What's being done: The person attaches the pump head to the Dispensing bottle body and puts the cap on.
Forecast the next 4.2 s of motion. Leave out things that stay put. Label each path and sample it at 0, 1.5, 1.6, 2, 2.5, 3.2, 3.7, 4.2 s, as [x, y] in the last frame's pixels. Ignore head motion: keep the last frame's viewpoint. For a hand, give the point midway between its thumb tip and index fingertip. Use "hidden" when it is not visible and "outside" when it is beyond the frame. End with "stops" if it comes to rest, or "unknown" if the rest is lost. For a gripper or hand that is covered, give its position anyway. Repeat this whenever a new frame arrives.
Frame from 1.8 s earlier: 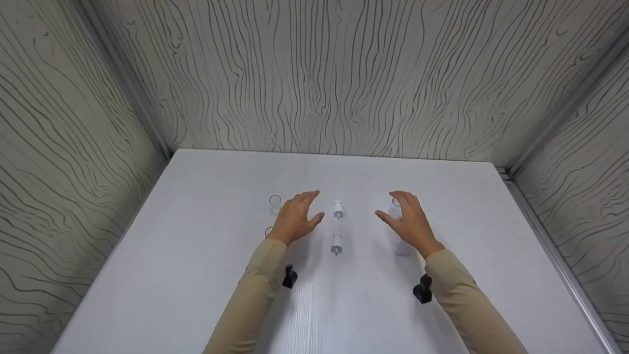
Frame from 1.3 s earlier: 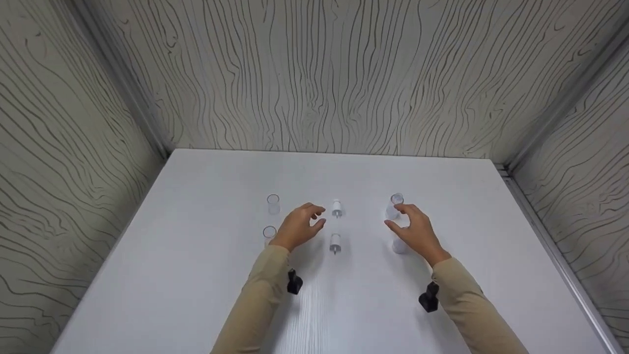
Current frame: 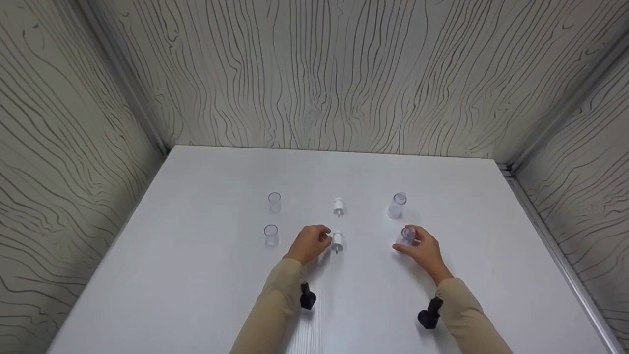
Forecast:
white pump head: [337, 241] [337, 237] [338, 238] [338, 237] [335, 236] [333, 233] [333, 231] [331, 228]
clear dispensing bottle body: [406, 238] [405, 238] [405, 239] [404, 237] [398, 237] [390, 233] [382, 233] [372, 233]
right hand: [407, 245] [409, 249] [409, 249] [408, 249] [402, 249] [394, 247] [386, 247] [376, 246]

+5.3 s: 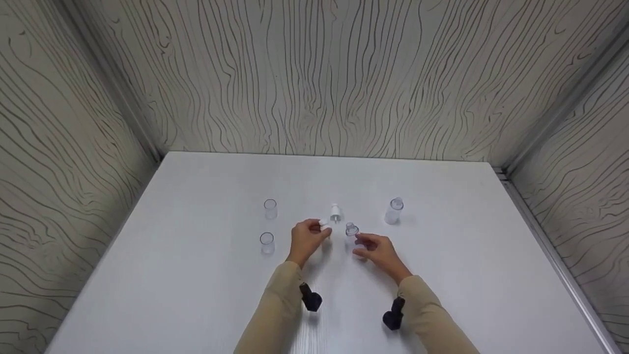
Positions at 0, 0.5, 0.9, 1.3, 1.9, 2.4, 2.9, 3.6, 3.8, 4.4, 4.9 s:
white pump head: [324, 225] [325, 221] [327, 218] [329, 217] [332, 219] [335, 222] stops
left hand: [335, 234] [336, 231] [336, 228] [338, 227] [341, 228] [345, 232] stops

